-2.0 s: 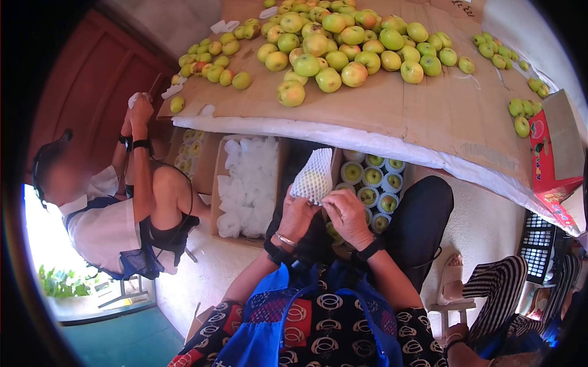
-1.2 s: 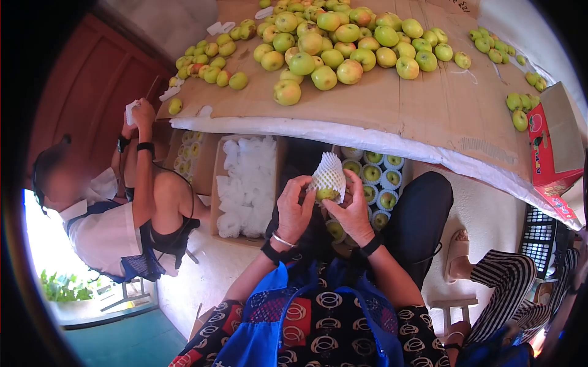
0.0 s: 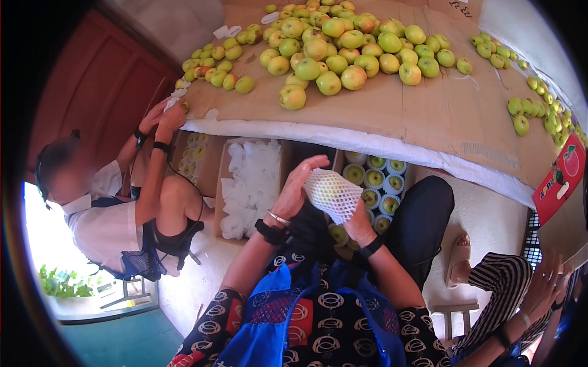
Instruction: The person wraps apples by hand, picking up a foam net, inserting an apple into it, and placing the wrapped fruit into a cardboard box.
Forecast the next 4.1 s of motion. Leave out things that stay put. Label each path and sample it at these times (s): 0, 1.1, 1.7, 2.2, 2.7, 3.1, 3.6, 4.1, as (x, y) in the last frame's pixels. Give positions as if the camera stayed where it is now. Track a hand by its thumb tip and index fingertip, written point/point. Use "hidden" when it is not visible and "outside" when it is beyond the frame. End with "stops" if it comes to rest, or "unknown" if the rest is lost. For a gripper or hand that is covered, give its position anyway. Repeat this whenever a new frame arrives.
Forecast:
yellow-green apple: (326, 190) (323, 203) (323, 204) (315, 200) (315, 200) (321, 203) (326, 208) (327, 211)
white foam net: (333, 194) (326, 205) (328, 205) (319, 199) (320, 197) (326, 202) (326, 207) (324, 213)
left hand: (306, 164)/(319, 157) (308, 188)/(321, 181) (307, 186)/(322, 183) (300, 183)/(316, 183) (301, 184)/(321, 184) (306, 186)/(319, 187) (321, 195)/(329, 197) (321, 196)/(332, 195)
right hand: (333, 200)/(336, 183) (330, 213)/(336, 197) (325, 210)/(336, 195) (338, 211)/(339, 195) (343, 200)/(343, 190) (337, 208)/(339, 189) (329, 211)/(332, 190) (325, 212)/(330, 197)

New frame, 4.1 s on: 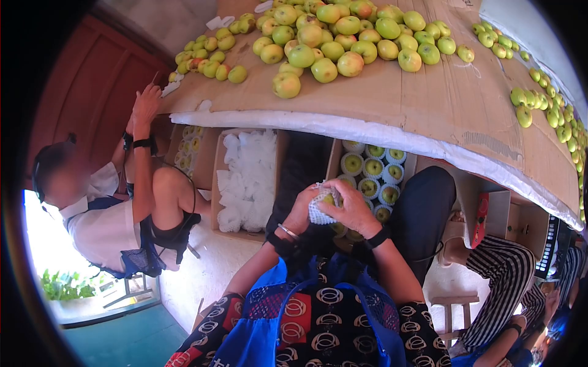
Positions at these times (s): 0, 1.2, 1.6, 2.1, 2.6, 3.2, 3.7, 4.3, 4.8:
yellow-green apple: (324, 203) (311, 192) (312, 188) (297, 181) (311, 195) (309, 189) (325, 189) (315, 200) (296, 200)
white foam net: (321, 206) (310, 196) (309, 193) (299, 183) (312, 196) (309, 191) (325, 190) (315, 201) (296, 201)
left hand: (317, 187)/(329, 186) (299, 181)/(312, 182) (297, 181)/(313, 178) (275, 175)/(294, 164) (292, 183)/(310, 172) (290, 181)/(310, 167) (302, 171)/(318, 169) (299, 178)/(323, 180) (282, 180)/(298, 181)
right hand: (321, 205)/(327, 189) (320, 207)/(328, 199) (327, 199)/(323, 193) (333, 187)/(333, 183) (338, 183)/(335, 178) (305, 214)/(333, 165) (317, 205)/(339, 163) (308, 213)/(323, 180) (290, 215)/(301, 180)

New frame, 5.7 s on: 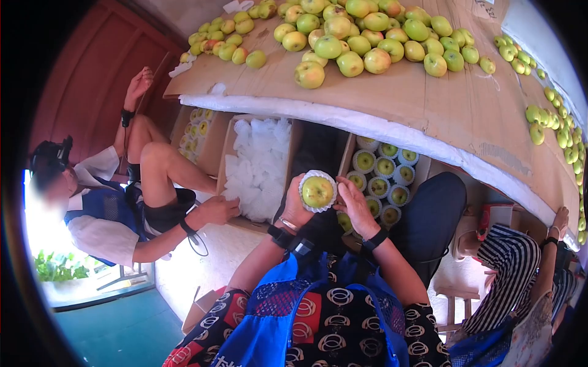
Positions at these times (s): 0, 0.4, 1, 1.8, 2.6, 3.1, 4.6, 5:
yellow-green apple: (317, 192) (320, 204) (370, 164) (358, 175) (356, 177) (356, 177) (366, 163) (366, 163)
white foam net: (317, 192) (320, 205) (370, 165) (358, 176) (356, 178) (356, 177) (366, 163) (366, 163)
white foam net: hidden hidden hidden hidden hidden hidden (272, 145) (333, 175)
left hand: (300, 172)/(322, 173) (311, 181)/(326, 181) (308, 177)/(320, 179) (308, 176)/(321, 175) unknown
right hand: (344, 183)/(337, 180) (324, 207)/(323, 194) (371, 160)/(375, 158) (359, 175)/(362, 173) (357, 175)/(364, 176) (360, 173)/(372, 173) (340, 202)/(344, 195) (337, 186)/(347, 159)

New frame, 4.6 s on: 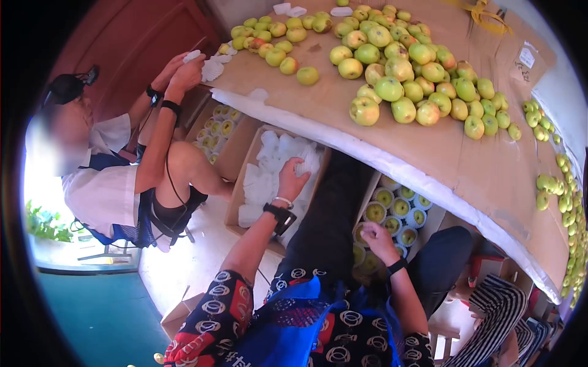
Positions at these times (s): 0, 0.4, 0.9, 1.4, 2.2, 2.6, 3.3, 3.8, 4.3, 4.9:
white foam net: (306, 165) (370, 213) (368, 220) (380, 224) (374, 217) stops
left hand: (308, 174)/(303, 163) (359, 228)/(366, 212) (361, 223)/(359, 213) (370, 231)/(368, 220) (358, 222)/(370, 208) (378, 232)/(382, 210) (373, 223)/(356, 186) (364, 219)/(347, 177) (370, 230)/(360, 181) (366, 235)/(355, 194)
right hand: (360, 235)/(364, 228) (373, 225)/(384, 200) (378, 221)/(383, 215) (390, 209)/(389, 215) (378, 220)/(387, 199) (375, 221)/(373, 208) (387, 217)/(387, 206) (392, 215)/(401, 194) (362, 236)/(362, 219) (393, 210)/(392, 205)

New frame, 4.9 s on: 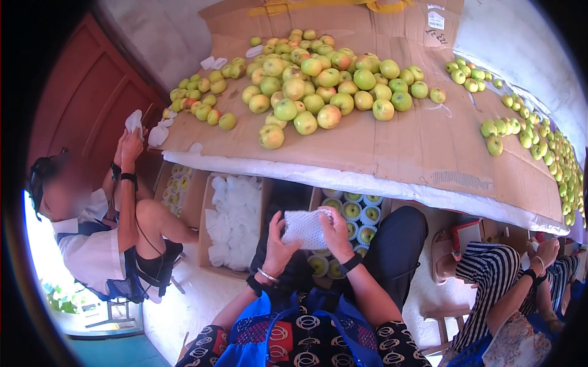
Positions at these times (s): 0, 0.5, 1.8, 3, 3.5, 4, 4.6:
white foam net: (306, 229) (298, 228) (294, 230) (285, 238) (290, 240) (294, 238) (297, 229)
left hand: (300, 244)/(280, 212) (292, 233)/(287, 222) (277, 219)/(275, 223) (286, 244)/(277, 228) (288, 248)/(282, 231) (291, 250)/(286, 234) (283, 239)/(280, 231)
right hand: (320, 215)/(320, 212) (303, 228)/(307, 215) (308, 218)/(313, 224) (290, 245)/(298, 237) (289, 248)/(295, 236) (291, 245)/(296, 229) (310, 226)/(311, 215)

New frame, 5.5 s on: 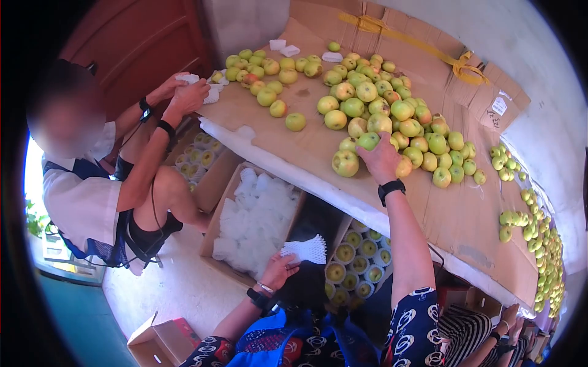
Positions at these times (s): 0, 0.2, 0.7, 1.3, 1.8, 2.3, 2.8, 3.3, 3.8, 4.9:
white foam net: (305, 250) (307, 248) (335, 248) (347, 263) (357, 256) (367, 250) (353, 244) (346, 249) (347, 251) (361, 266)
green apple: (369, 142) (381, 153) (384, 252) (366, 266) (361, 264) (366, 262) (347, 254) (340, 256) (341, 254) (359, 269)
left hand: (292, 256)/(293, 251) (294, 254)/(295, 248) (317, 253)/(321, 247) (332, 264)/(335, 255) (349, 261)/(350, 255) (356, 273)/(352, 260) (345, 260)/(337, 245) (339, 265)/(332, 246) (336, 266)/(333, 246) (353, 288)/(360, 282)
right hand: (358, 150)/(381, 137) (370, 160)/(389, 140) (388, 265)/(391, 243) (371, 281)/(371, 257) (355, 279)/(376, 255) (359, 269)/(384, 254) (352, 269)/(368, 254) (359, 268)/(361, 265) (347, 274)/(361, 259) (355, 271)/(369, 256)

